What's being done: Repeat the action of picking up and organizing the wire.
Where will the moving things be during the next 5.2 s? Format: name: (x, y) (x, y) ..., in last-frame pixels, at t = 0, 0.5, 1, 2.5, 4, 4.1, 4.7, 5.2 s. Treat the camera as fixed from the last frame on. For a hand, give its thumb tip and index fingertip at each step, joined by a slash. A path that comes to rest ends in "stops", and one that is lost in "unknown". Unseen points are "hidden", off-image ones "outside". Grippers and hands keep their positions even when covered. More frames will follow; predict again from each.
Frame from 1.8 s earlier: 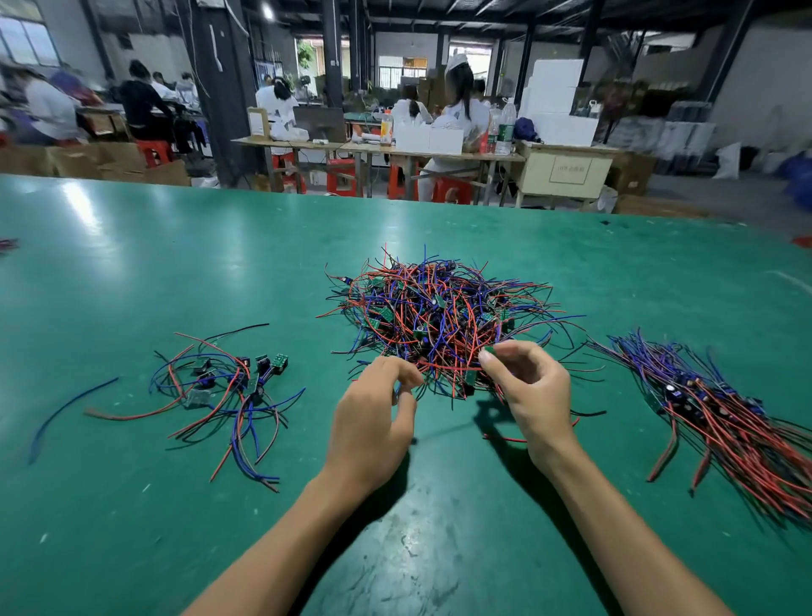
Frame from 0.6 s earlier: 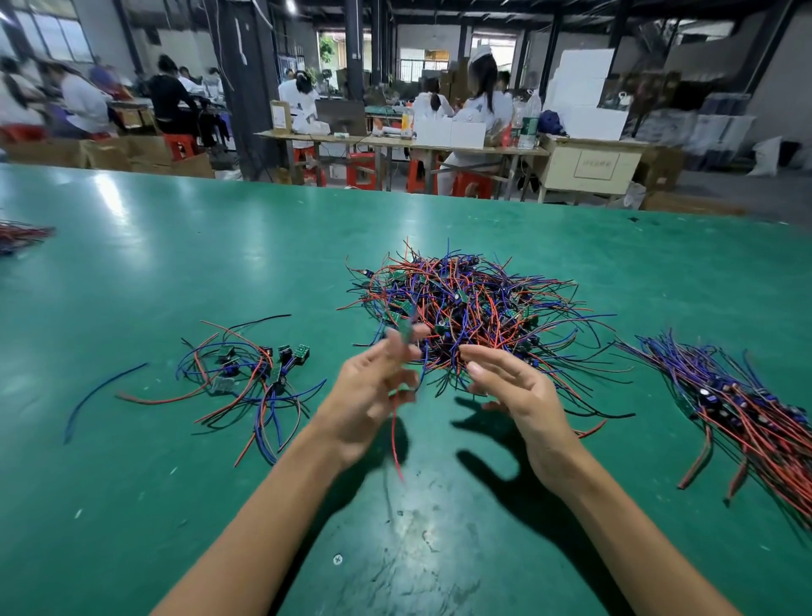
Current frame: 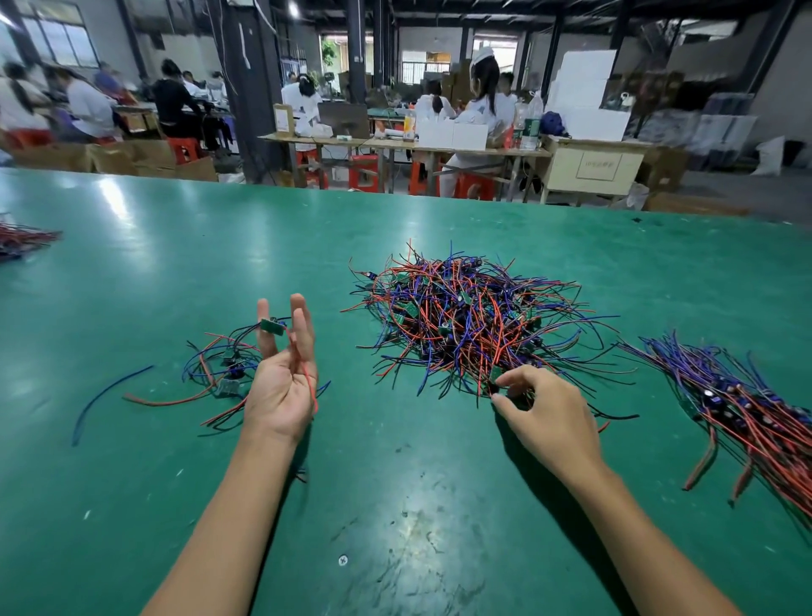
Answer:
small circuit board with wires: (270, 326) (218, 420) stops
small circuit board with wires: (492, 387) (495, 391) (457, 368) (235, 371) stops
small circuit board with wires: hidden hidden hidden (526, 379) (483, 373) (481, 387) (470, 385) (404, 332)
left hand: (306, 327)/(275, 293) (242, 300)/(298, 289) (455, 374)/(482, 397) (307, 320)/(298, 302) (457, 393)/(467, 384) (462, 400)/(472, 388) (460, 389)/(466, 358) (393, 340)/(411, 319)
right hand: (495, 393)/(499, 382) (487, 388)/(496, 385) (486, 367)/(479, 362) (511, 382)/(516, 374) (495, 371)/(495, 353) (486, 382)/(486, 357) (468, 394)/(469, 373) (509, 355)/(511, 333)

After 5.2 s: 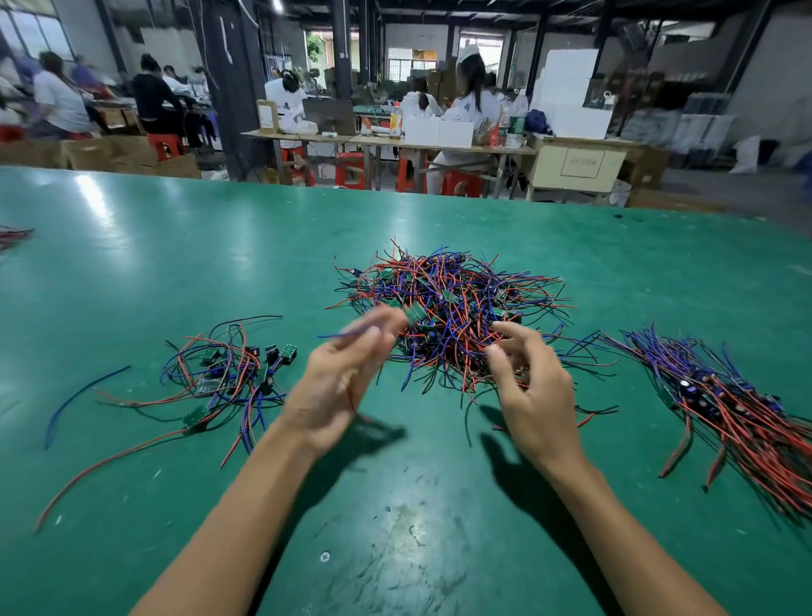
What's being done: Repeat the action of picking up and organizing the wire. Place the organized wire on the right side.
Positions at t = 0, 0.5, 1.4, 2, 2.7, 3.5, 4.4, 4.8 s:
small circuit board with wires: (384, 326) (255, 293) (235, 318) (213, 365) hidden hidden hidden hidden
small circuit board with wires: hidden (517, 368) (481, 352) (450, 376) (231, 357) hidden hidden hidden
small circuit board with wires: hidden hidden hidden hidden (500, 370) (445, 362) (448, 386) (423, 352)
left hand: (375, 335)/(393, 315) (264, 328)/(255, 296) (266, 326)/(262, 296) (451, 398)/(461, 375) (310, 361)/(276, 294) (429, 386)/(428, 334) (458, 401)/(452, 378) (421, 348)/(448, 367)
right hand: (491, 349)/(493, 328) (510, 375)/(515, 355) (484, 365)/(486, 336) (462, 373)/(470, 326) (497, 373)/(499, 363) (500, 351)/(487, 351) (568, 319)/(551, 333) (538, 317)/(530, 341)

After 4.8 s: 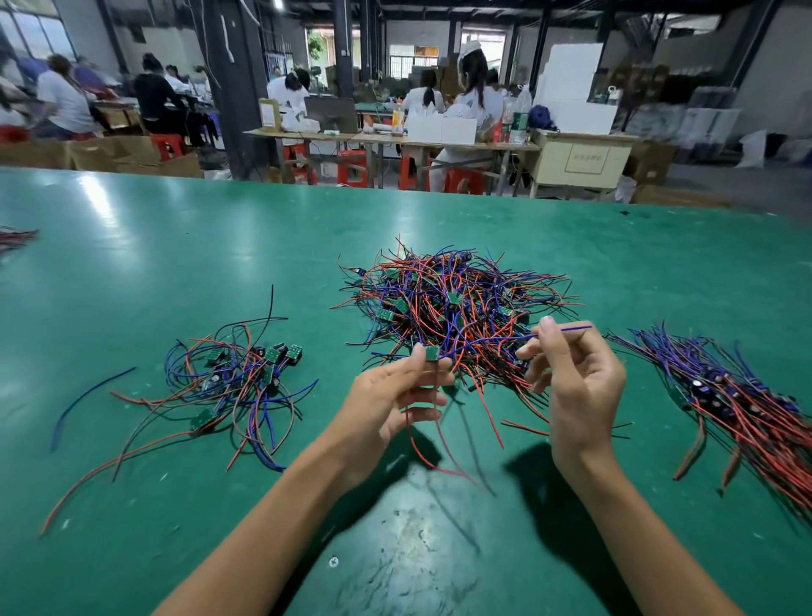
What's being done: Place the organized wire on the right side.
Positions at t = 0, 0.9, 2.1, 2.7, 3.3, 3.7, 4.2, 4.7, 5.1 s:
small circuit board with wires: (431, 354) (248, 353) (233, 401) (233, 401) hidden hidden hidden hidden hidden
small circuit board with wires: hidden (468, 378) (450, 357) (447, 357) (284, 339) (286, 359) hidden hidden hidden
small circuit board with wires: hidden hidden hidden hidden hidden (473, 393) (453, 399) (427, 411) (448, 407)
left hand: (429, 350)/(456, 369) (276, 329)/(257, 283) (442, 368)/(448, 379) (434, 369)/(446, 384) (285, 339)/(275, 308) (360, 323)/(374, 319) (447, 363)/(460, 373) (441, 364)/(446, 364) (420, 364)/(430, 366)
right hand: (548, 318)/(540, 342) (479, 357)/(467, 388) (483, 381)/(462, 349) (462, 364)/(451, 382) (481, 368)/(490, 367) (473, 379)/(473, 388) (454, 407)/(461, 411) (422, 437)/(432, 442) (458, 383)/(458, 385)

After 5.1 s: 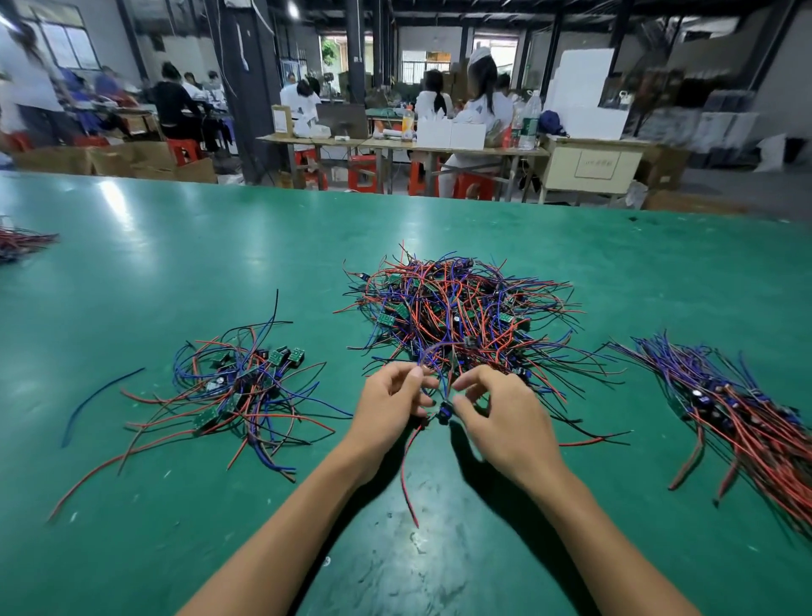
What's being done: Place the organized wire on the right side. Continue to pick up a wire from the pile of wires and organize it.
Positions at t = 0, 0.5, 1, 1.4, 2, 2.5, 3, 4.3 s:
small circuit board with wires: (444, 411) (430, 392) (476, 383) (495, 375) (327, 308) (260, 345) hidden hidden
small circuit board with wires: hidden hidden hidden hidden (489, 370) (493, 376) (494, 364) (219, 432)
left hand: (418, 369)/(428, 371) (419, 372)/(428, 363) (416, 371)/(421, 361) (419, 378)/(426, 362) (343, 320)/(353, 288) (293, 310)/(316, 298) (305, 313)/(343, 291) (365, 359)/(356, 342)
right hand: (454, 388)/(455, 391) (425, 390)/(431, 389) (462, 359)/(467, 372) (481, 354)/(500, 358) (479, 376)/(485, 358) (478, 372)/(484, 368) (508, 343)/(500, 340) (499, 348)/(498, 359)

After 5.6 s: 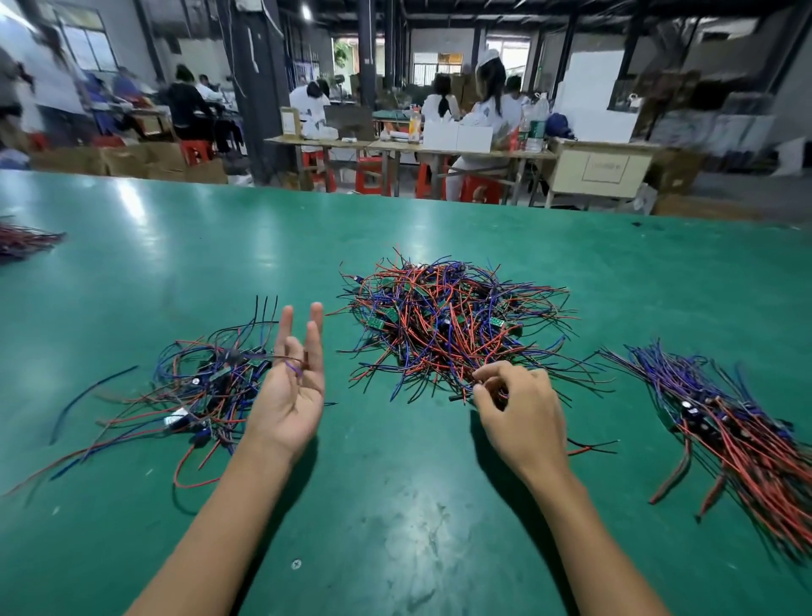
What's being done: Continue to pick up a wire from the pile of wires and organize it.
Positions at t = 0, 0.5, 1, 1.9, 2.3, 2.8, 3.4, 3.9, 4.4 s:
small circuit board with wires: hidden (511, 373) (462, 375) (318, 343) (234, 405) (181, 505) stops
small circuit board with wires: hidden hidden hidden hidden hidden (492, 389) (500, 383) (450, 400) (438, 388)
left hand: (311, 335)/(302, 303) (377, 349)/(412, 354) (437, 396)/(451, 379) (362, 333)/(397, 362) (292, 366)/(278, 313) (282, 355)/(291, 327) (405, 399)/(420, 386) (451, 418)/(448, 376) (449, 400)/(442, 379)
right hand: (478, 382)/(475, 377) (496, 370)/(511, 364) (495, 354)/(494, 367) (457, 385)/(461, 403) (428, 409)/(424, 403) (475, 388)/(485, 359) (490, 380)/(488, 380) (466, 363)/(455, 350) (466, 361)/(468, 358)

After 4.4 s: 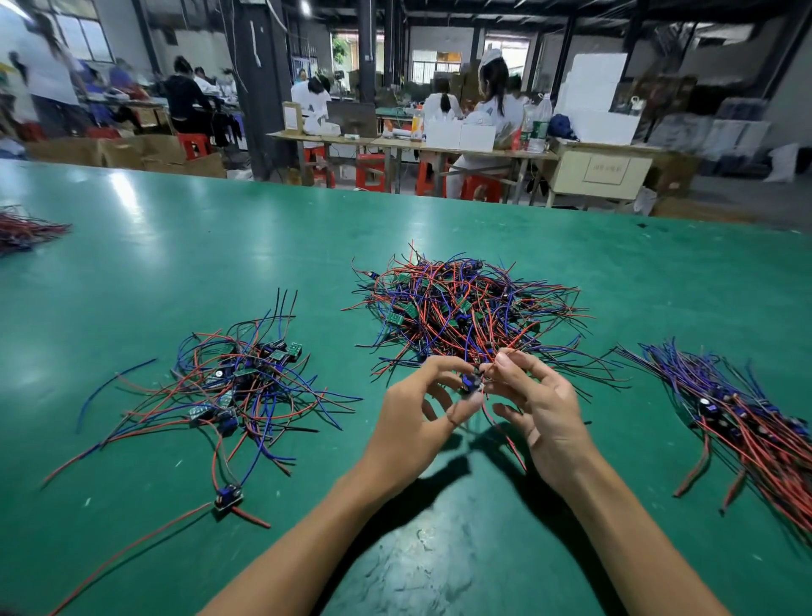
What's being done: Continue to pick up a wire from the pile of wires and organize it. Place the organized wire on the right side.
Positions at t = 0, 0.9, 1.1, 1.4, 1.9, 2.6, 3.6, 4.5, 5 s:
small circuit board with wires: (469, 382) (270, 376) hidden hidden hidden hidden hidden hidden hidden
small circuit board with wires: hidden (493, 388) (494, 388) (493, 378) (438, 375) (451, 408) (277, 308) (238, 448) (238, 448)
small circuit board with wires: hidden hidden hidden hidden hidden hidden (517, 369) (450, 370) (465, 361)
left hand: (481, 395)/(473, 373) (317, 319)/(313, 296) (337, 315)/(363, 300) (409, 350)/(423, 350) (416, 352)/(435, 352) (445, 372)/(455, 366) (295, 306)/(301, 283) (462, 380)/(465, 342) (446, 364)/(452, 369)
right hand: (499, 356)/(498, 353) (494, 386)/(499, 365) (494, 392)/(493, 374) (491, 373)/(492, 347) (455, 388)/(467, 376) (457, 388)/(443, 354) (519, 365)/(515, 366) (520, 348)/(516, 354) (530, 346)/(524, 350)

